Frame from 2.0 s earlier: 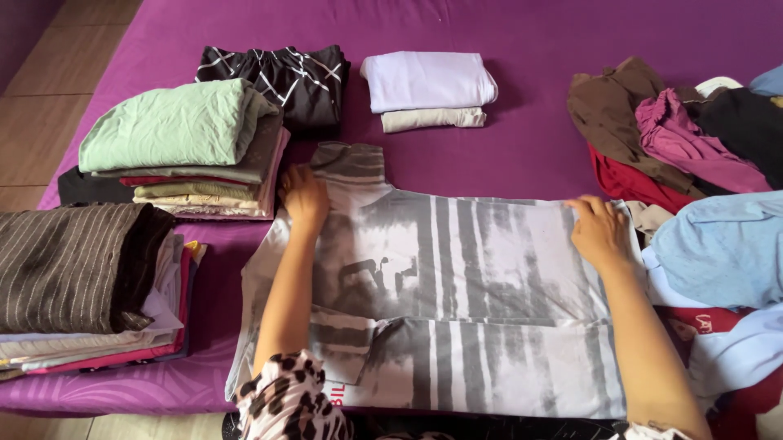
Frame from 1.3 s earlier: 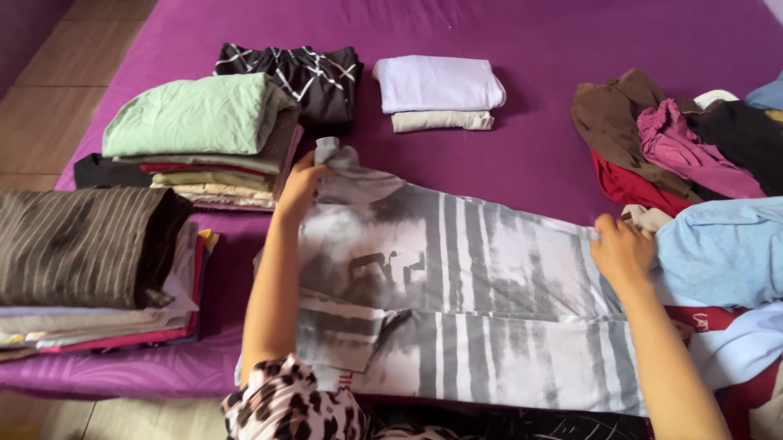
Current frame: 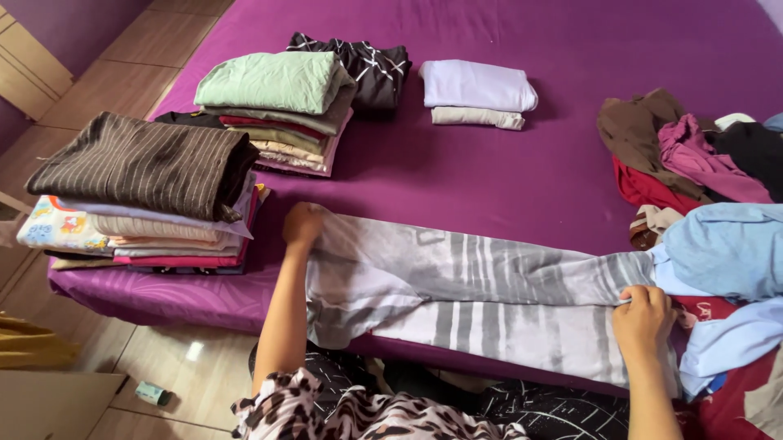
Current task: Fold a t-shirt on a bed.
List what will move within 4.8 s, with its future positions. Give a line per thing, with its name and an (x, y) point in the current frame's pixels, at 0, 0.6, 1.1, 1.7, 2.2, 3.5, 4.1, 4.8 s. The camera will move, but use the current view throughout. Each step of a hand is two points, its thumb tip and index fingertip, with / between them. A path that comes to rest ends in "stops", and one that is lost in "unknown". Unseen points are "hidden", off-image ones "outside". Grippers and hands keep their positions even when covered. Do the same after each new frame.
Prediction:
left hand: (318, 208)/(313, 211) (306, 200)/(293, 200) (303, 208)/(299, 206) (307, 222)/(302, 227) (327, 213)/(323, 204) (403, 231)/(401, 228) (392, 207)/(384, 209) (394, 208)/(386, 210)
right hand: (631, 299)/(625, 298) (633, 302)/(626, 300) (635, 302)/(628, 301) (633, 300)/(626, 300) (633, 304)/(629, 300) (663, 306)/(660, 302) (645, 264)/(664, 277) (627, 286)/(646, 278)

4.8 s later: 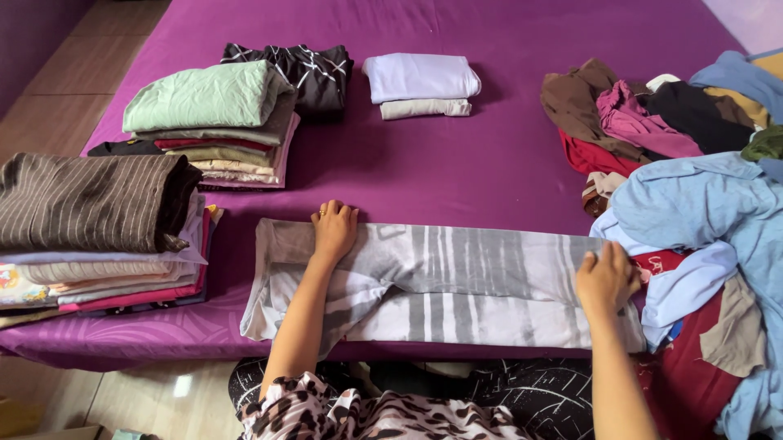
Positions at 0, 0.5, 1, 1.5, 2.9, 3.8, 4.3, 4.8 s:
grey and white striped t-shirt: (443, 286) (443, 286) (444, 285) (446, 286) (446, 256) stops
left hand: (356, 212)/(348, 215) (355, 214)/(347, 216) (355, 215)/(346, 217) (306, 220)/(297, 215) (275, 201)/(257, 196) (315, 215)/(302, 202) (319, 224)/(305, 208) (284, 254)/(274, 249)
right hand: (588, 253)/(605, 243) (604, 234)/(615, 246) (569, 244)/(588, 229) (579, 255)/(602, 240) (586, 203)/(608, 199) (584, 245)/(606, 237) (605, 264)/(625, 277) (614, 269)/(629, 279)

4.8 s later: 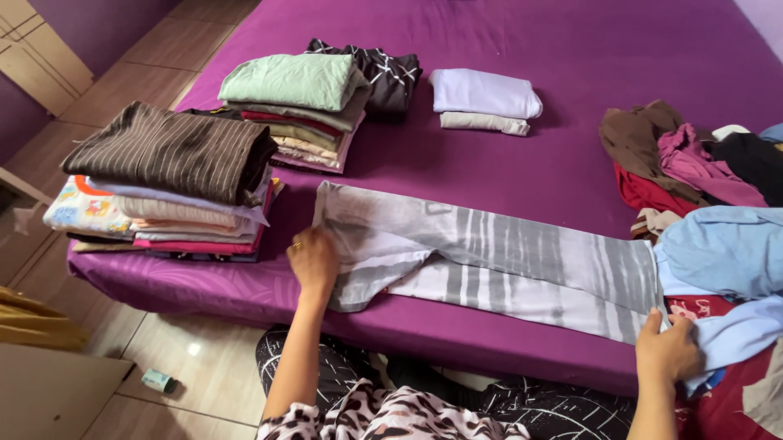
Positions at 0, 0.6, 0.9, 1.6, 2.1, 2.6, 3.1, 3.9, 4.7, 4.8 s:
left hand: (331, 235)/(323, 229) (298, 257)/(295, 258) (303, 268)/(298, 265) (314, 260)/(316, 265) (339, 242)/(333, 235) (439, 266)/(435, 254) (350, 236)/(346, 238) (356, 303)/(358, 289) (340, 287)/(341, 270) (330, 285)/(328, 267)
right hand: (654, 311)/(668, 324) (655, 311)/(668, 322) (655, 309)/(670, 322) (654, 321)/(667, 329) (636, 314)/(647, 304) (643, 306)/(638, 304) (517, 277)/(515, 268) (369, 292)/(368, 285) (389, 274)/(378, 266) (398, 271)/(388, 263)

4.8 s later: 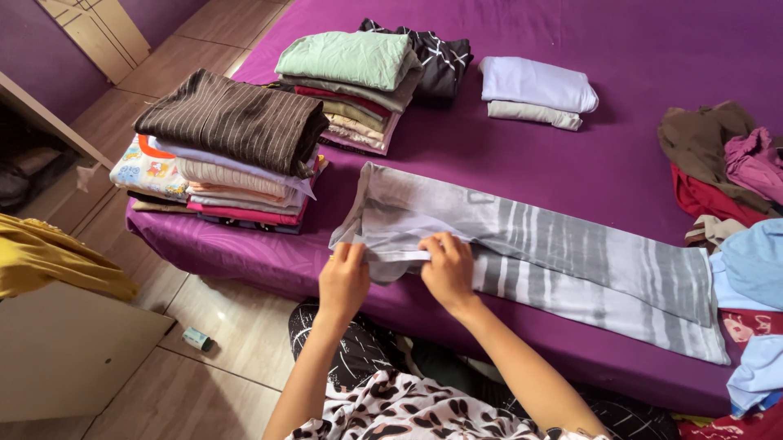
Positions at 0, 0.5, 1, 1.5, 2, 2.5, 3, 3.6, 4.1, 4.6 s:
left hand: (364, 265)/(365, 247) (356, 287)/(359, 277) (363, 267)/(366, 257) (404, 195)/(409, 217) (392, 190)/(391, 193) (383, 194)/(373, 201) (380, 195)/(369, 197) (385, 183)/(377, 181) (407, 189)/(403, 178) (376, 167)/(361, 159)
right hand: (433, 258)/(423, 249) (449, 294)/(441, 287) (454, 295)/(445, 285) (429, 275)/(430, 266) (447, 202)/(457, 222) (455, 206)/(474, 200) (452, 212)/(468, 215) (458, 202)/(467, 199) (435, 219)/(442, 199) (435, 219)/(442, 199)

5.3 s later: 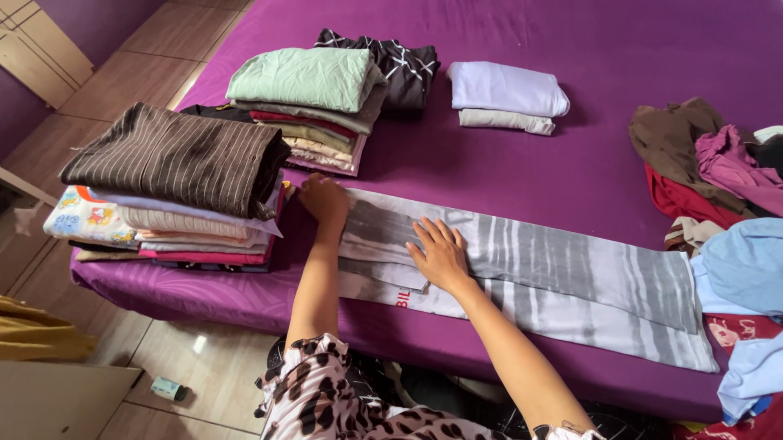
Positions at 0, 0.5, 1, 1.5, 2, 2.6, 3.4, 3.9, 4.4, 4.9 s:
left hand: (339, 185)/(332, 184) (389, 224)/(385, 215) (353, 225)/(344, 207) (313, 253)/(308, 255) (306, 279)/(301, 271) (469, 278)/(472, 272) (365, 207)/(361, 204) (332, 186)/(326, 187) (397, 193)/(395, 187) (522, 279)/(516, 250)
right hand: (409, 246)/(416, 222) (410, 247)/(415, 224) (409, 247)/(415, 223) (468, 260)/(470, 240) (466, 270)/(470, 248) (585, 300)/(583, 277) (630, 275)/(646, 261) (630, 276)/(647, 263) (641, 265)/(653, 252) (653, 254)/(667, 244)

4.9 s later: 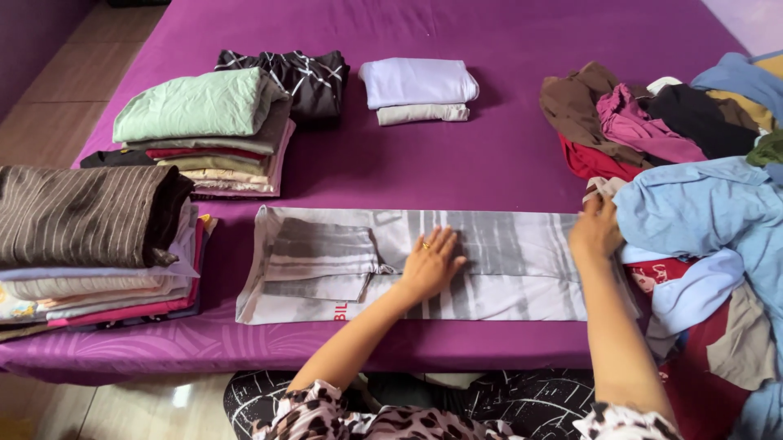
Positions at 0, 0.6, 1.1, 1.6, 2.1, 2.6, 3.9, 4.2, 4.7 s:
grey and white striped t-shirt: (438, 265) (437, 262) (435, 263) (433, 265) (414, 262) (382, 262) (366, 259) stops
left hand: (462, 260)/(453, 233) (471, 272)/(471, 263) (467, 270)/(467, 264) (476, 286)/(474, 258) (444, 220)/(456, 232) (411, 214)/(410, 214) (383, 238)/(368, 221) (367, 228)/(352, 218) (360, 225)/(350, 218)
right hand: (578, 212)/(589, 200) (597, 260)/(617, 266) (607, 269)/(618, 279) (583, 261)/(614, 263) (519, 237)/(517, 223) (403, 272)/(405, 252) (425, 241)/(434, 220) (444, 235)/(450, 216) (347, 319)/(353, 302)

